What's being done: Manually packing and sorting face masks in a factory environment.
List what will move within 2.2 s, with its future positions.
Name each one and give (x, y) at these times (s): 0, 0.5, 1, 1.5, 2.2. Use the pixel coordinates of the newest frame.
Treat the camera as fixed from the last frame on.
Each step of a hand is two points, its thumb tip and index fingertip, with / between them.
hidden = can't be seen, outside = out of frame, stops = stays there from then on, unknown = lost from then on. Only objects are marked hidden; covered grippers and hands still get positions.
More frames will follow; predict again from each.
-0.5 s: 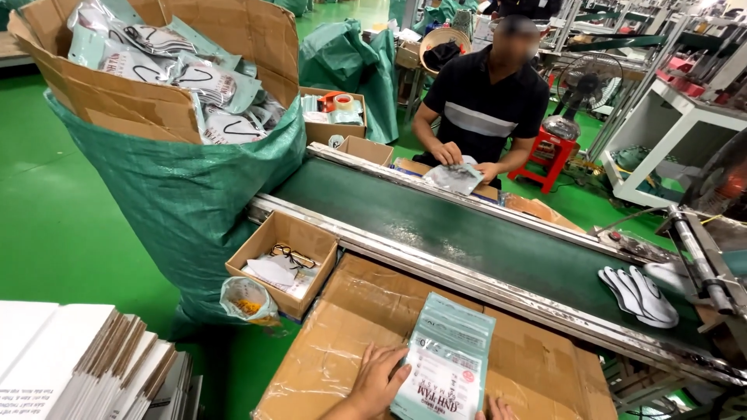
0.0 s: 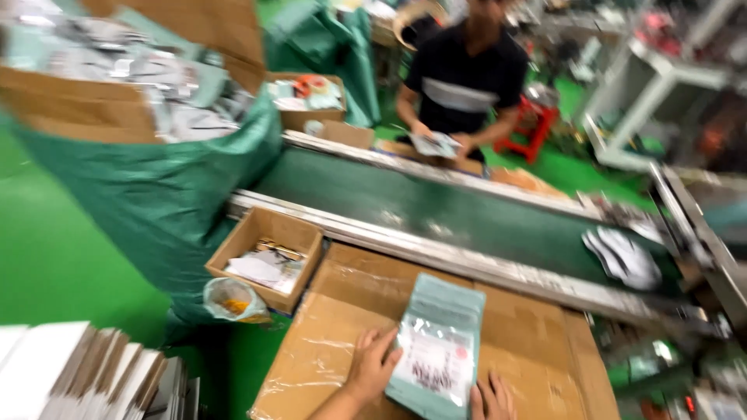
stack of white face masks: (622, 258) (622, 258) (622, 258) (622, 258) (468, 240)
left hand: (401, 352)/(396, 331) (386, 362)/(387, 343) (385, 358)/(386, 341) (381, 356)/(381, 338) (391, 326)/(388, 303)
right hand: (474, 390)/(481, 380) (470, 399)/(476, 388) (466, 394)/(472, 383) (492, 371)/(506, 352) (486, 251)/(490, 253)

